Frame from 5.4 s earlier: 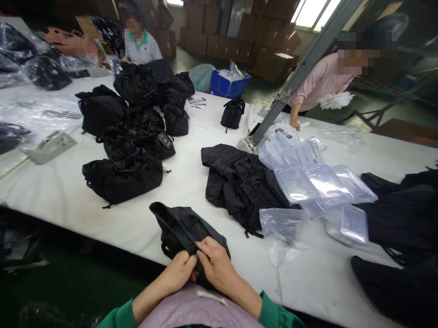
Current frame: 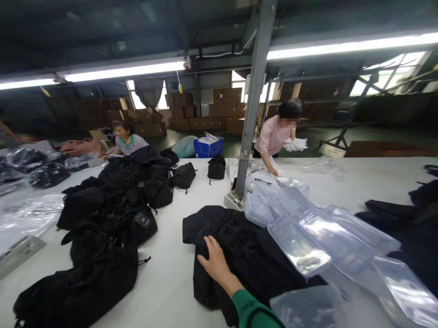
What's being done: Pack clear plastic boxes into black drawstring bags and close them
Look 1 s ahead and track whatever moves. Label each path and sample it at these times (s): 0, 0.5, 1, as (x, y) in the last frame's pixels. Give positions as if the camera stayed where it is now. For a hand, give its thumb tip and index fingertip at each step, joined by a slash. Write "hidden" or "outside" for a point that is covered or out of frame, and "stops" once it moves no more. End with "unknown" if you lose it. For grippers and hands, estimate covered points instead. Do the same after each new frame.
black drawstring bag: (219, 235) (218, 228) (178, 278)
right hand: (202, 256)/(205, 236) (200, 233)/(200, 232) outside

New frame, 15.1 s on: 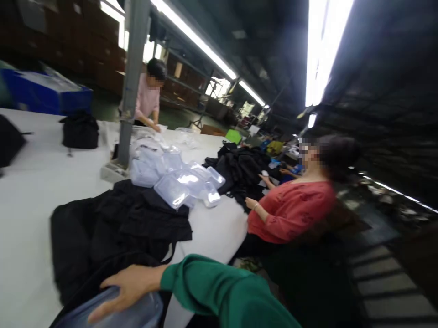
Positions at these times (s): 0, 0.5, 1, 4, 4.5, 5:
black drawstring bag: hidden hidden (108, 308) outside outside outside
clear plastic box: (116, 312) (122, 313) (128, 314) outside outside outside

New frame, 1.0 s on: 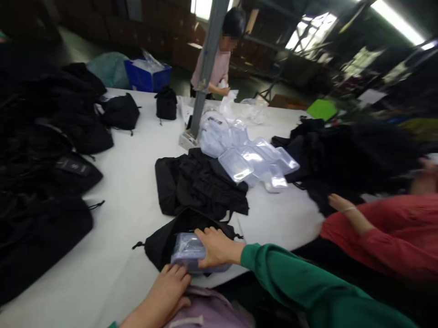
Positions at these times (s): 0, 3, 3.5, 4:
black drawstring bag: (181, 241) (178, 275) (162, 270) (161, 274)
clear plastic box: (195, 252) (167, 265) (153, 261) (154, 262)
left hand: (186, 301)/(186, 288) (185, 220)/(184, 211) (183, 219)/(178, 221) (162, 320)/(164, 295)
right hand: (195, 268)/(195, 234) (167, 281)/(168, 255) (159, 248)/(166, 232) (159, 273)/(153, 249)

